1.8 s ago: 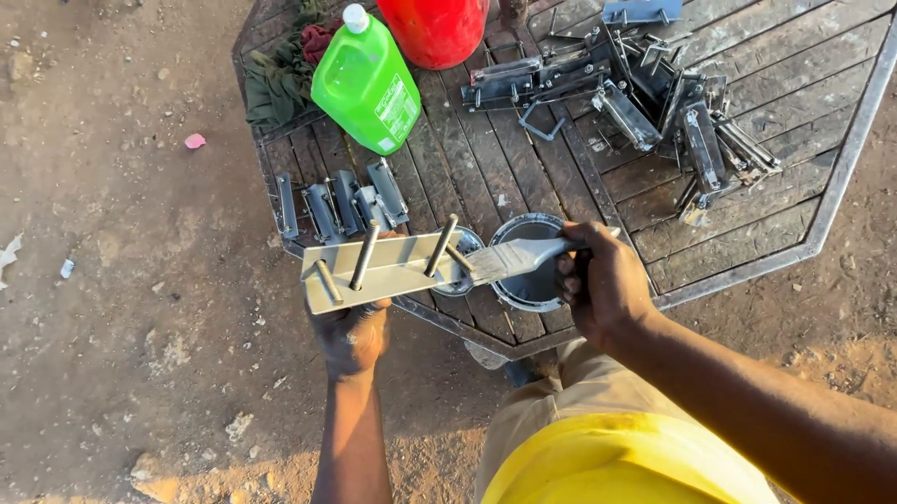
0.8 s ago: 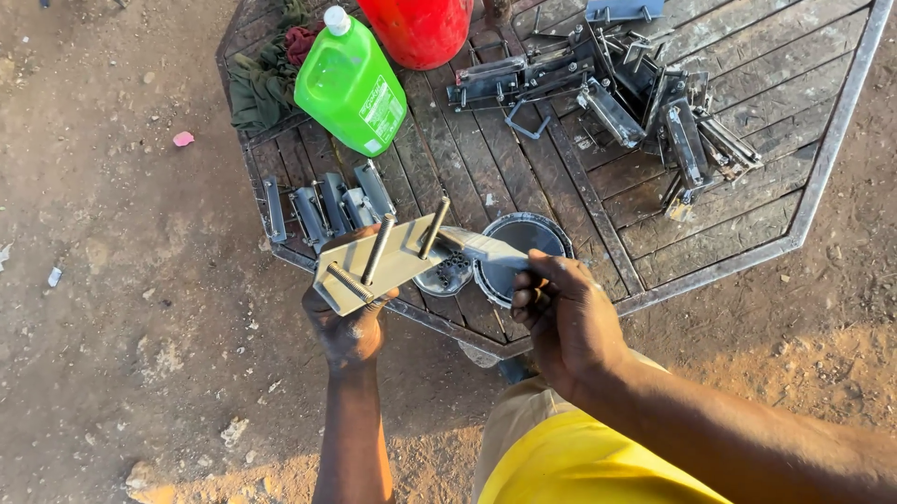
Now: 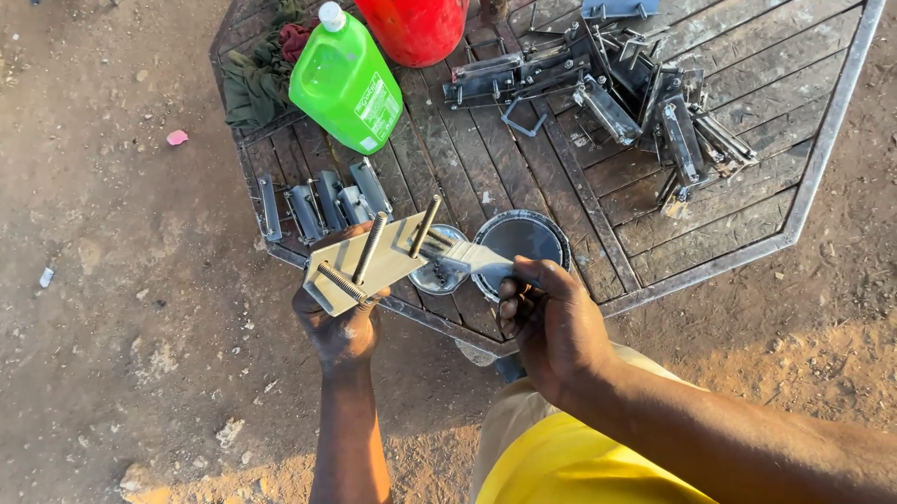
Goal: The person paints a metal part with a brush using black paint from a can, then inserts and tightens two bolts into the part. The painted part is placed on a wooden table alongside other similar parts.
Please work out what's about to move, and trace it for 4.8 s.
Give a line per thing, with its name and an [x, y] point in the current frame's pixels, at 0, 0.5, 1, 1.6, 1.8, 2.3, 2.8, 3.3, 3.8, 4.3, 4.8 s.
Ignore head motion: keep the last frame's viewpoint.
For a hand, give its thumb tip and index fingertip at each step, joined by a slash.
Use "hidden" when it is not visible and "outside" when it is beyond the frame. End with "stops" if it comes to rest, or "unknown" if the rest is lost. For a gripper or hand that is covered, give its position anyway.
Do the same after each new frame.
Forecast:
grey metal angle bracket with bolts: [370, 262] [365, 257] [358, 258] [339, 237] [341, 220] [362, 238] [368, 228] [378, 226] [378, 223] [388, 241] [389, 239]
paintbrush: [493, 263] [500, 261] [481, 271] [494, 270] [494, 275] [484, 246] [486, 247] [462, 282] [497, 286] [537, 255] [536, 253]
left hand: [392, 283]/[362, 244] [391, 276]/[359, 239] [385, 278]/[352, 244] [349, 265]/[317, 240] [337, 227]/[330, 227] [359, 229]/[363, 248] [358, 222]/[361, 250] [375, 215]/[374, 247] [372, 214]/[372, 243] [383, 234]/[382, 261] [385, 232]/[381, 258]
right hand: [521, 262]/[517, 267] [538, 255]/[533, 257] [496, 286]/[506, 268] [507, 281]/[514, 270] [507, 285]/[513, 275] [496, 254]/[493, 248] [489, 268]/[491, 267] [489, 332]/[488, 320] [508, 309]/[506, 291] [539, 256]/[548, 250] [537, 261]/[543, 252]

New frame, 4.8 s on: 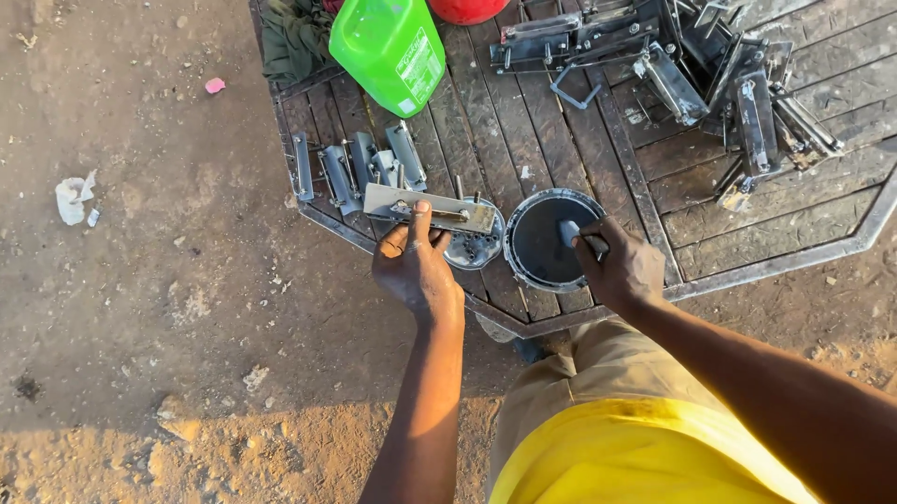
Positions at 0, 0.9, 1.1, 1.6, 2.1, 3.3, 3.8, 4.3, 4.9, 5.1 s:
grey metal angle bracket with bolts: [428, 209] [434, 186] [436, 191] [450, 197] [450, 199] [445, 205] [427, 207] [444, 215] [468, 232] [469, 234]
paintbrush: [577, 235] [585, 227] [595, 209] [591, 201] [556, 209] [554, 207] [586, 224] [554, 222] [519, 194] [529, 178]
left hand: [424, 200]/[417, 227] [426, 178]/[418, 208] [429, 184]/[422, 212] [444, 187]/[433, 217] [440, 190]/[428, 219] [445, 197]/[428, 229] [420, 198]/[410, 231] [442, 209]/[422, 230] [473, 226]/[448, 229] [477, 232]/[449, 233]
right hand: [578, 244]/[585, 235] [590, 226]/[592, 219] [618, 196]/[623, 201] [606, 193]/[611, 195] [566, 202]/[574, 206] [569, 200]/[574, 203] [599, 219]/[600, 224] [567, 216]/[574, 216] [531, 177]/[536, 180] [543, 169]/[545, 171]

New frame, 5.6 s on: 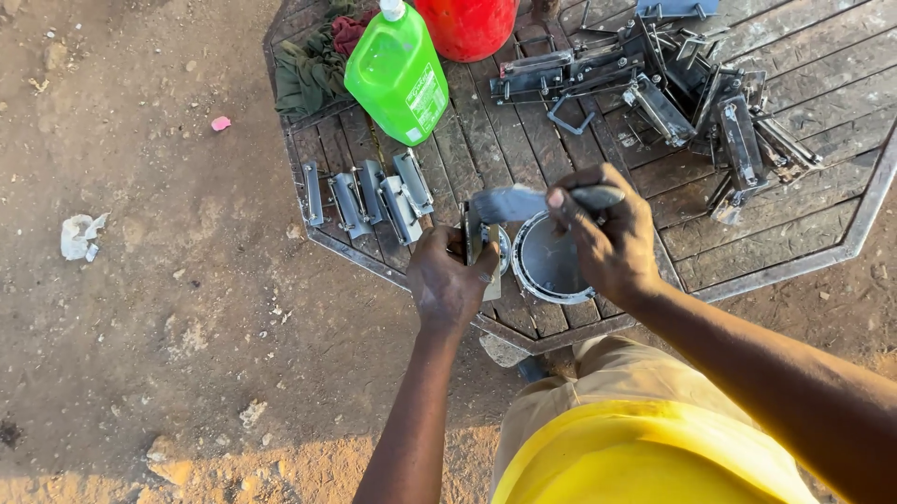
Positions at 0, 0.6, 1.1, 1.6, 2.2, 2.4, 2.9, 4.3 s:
grey metal angle bracket with bolts: [481, 248] [466, 236] [457, 242] [457, 242] [472, 235] [473, 234] [478, 238] [490, 249]
paintbrush: [537, 203] [558, 182] [566, 181] [535, 213] [534, 257] [552, 236] [584, 203] [575, 211]
left hand: [496, 250]/[469, 250] [476, 261]/[455, 248] [470, 255]/[464, 244] [477, 264]/[473, 250] [485, 266]/[466, 243] [483, 268]/[466, 249] [482, 262]/[465, 246] [502, 245]/[475, 249]
right hand: [550, 193]/[550, 197] [581, 155]/[582, 164] [578, 157]/[582, 170] [537, 198]/[547, 203] [545, 246]/[555, 254] [562, 230]/[571, 241] [595, 190]/[606, 203] [589, 201]/[595, 212]

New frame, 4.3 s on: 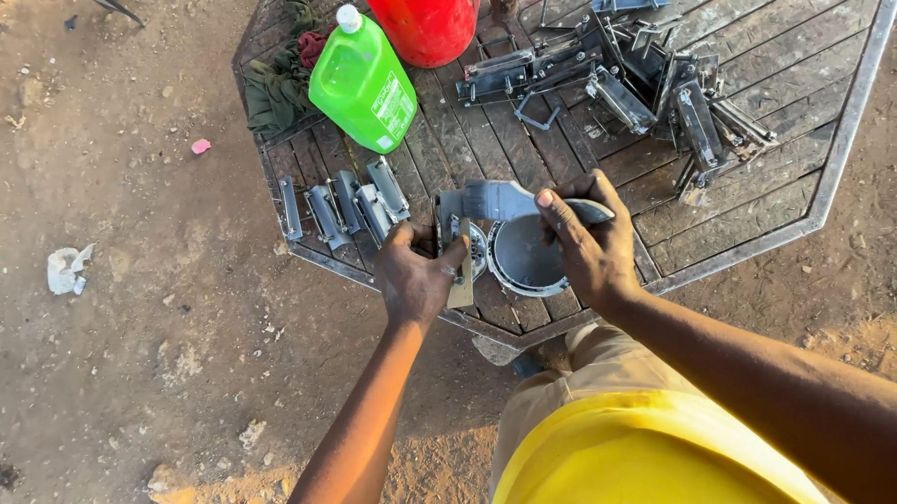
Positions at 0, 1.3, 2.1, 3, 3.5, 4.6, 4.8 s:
grey metal angle bracket with bolts: [454, 249] [400, 237] [400, 296] [371, 367] [370, 373] [419, 405] [444, 391]
paintbrush: [530, 204] [564, 223] [557, 223] stops
small metal nut: hidden hidden hidden hidden [393, 312] [430, 334] [457, 323]
left hand: [465, 244]/[440, 250] [392, 228]/[381, 260] [378, 302]/[382, 298] [353, 382]/[352, 368] [344, 381]/[354, 351] [382, 402]/[401, 383] [407, 389]/[428, 354]
right hand: [538, 193]/[547, 203] [574, 210]/[580, 221] [581, 223]/[606, 226] [466, 274]/[472, 273] [392, 318]/[393, 297] [434, 339]/[439, 345] [463, 322]/[470, 337]

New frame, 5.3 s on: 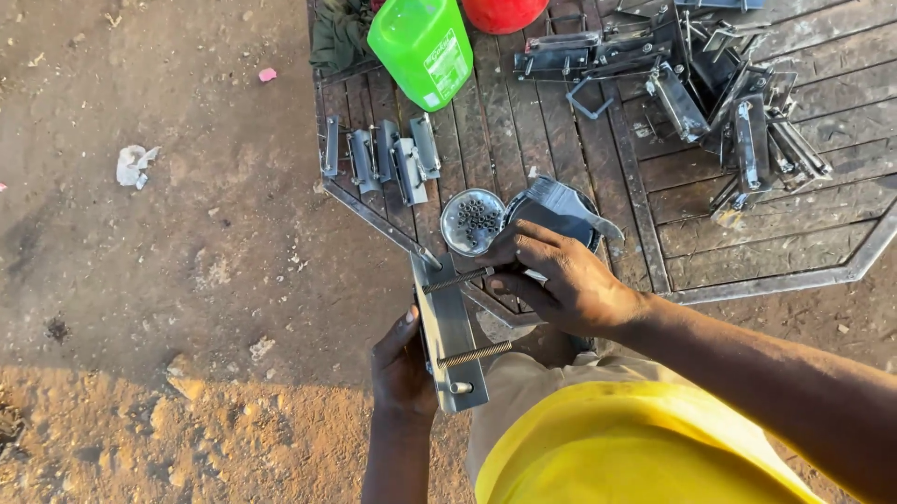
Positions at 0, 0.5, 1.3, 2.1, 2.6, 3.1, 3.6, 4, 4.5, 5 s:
grey metal angle bracket with bolts: [450, 332] [401, 329] [322, 297] [347, 267] [349, 268] [350, 277] [355, 280] [339, 314] [333, 317] [342, 320]
small metal nut: [489, 270] [424, 272] [350, 253] [355, 217] [382, 225] [385, 235] [386, 235] [365, 270] [359, 277] [370, 278]
left hand: [416, 314]/[436, 295] [372, 313]/[385, 302] [293, 277]/[324, 266] [324, 246]/[343, 247] [326, 249]/[352, 244] [327, 257]/[342, 257] [329, 256]/[353, 253] [312, 298]/[330, 289] [313, 326]/[319, 310] [313, 304]/[335, 294]
right hand: [495, 280]/[488, 266] [432, 280]/[424, 267] [351, 222]/[366, 283] [358, 222]/[374, 211] [387, 202]/[415, 261] [392, 250]/[389, 233] [444, 255]/[448, 245] [466, 259]/[478, 254] [326, 255]/[325, 303] unknown

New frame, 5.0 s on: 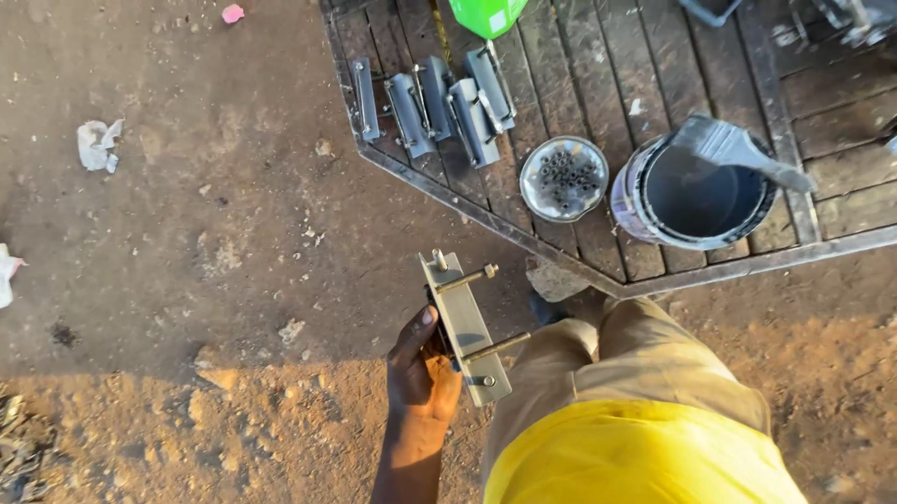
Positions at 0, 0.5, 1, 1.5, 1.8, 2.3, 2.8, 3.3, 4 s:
grey metal angle bracket with bolts: [465, 328] [482, 292] [484, 288] [478, 280] [483, 272] [509, 254] [521, 245] [548, 236] [612, 248]
small metal nut: [491, 270] [516, 235] [518, 232] [509, 222] [515, 214] [542, 195] [555, 186] [575, 173] [628, 181]
black smartphone: hidden [878, 358] outside outside outside [892, 417] outside outside [849, 321]
left hand: [428, 313]/[447, 295] [448, 280]/[468, 256] [451, 274]/[461, 260] [442, 268]/[452, 248] [448, 260]/[459, 241] [474, 236]/[488, 215] [486, 227]/[501, 214] [509, 219]/[522, 205] [571, 237]/[576, 222]

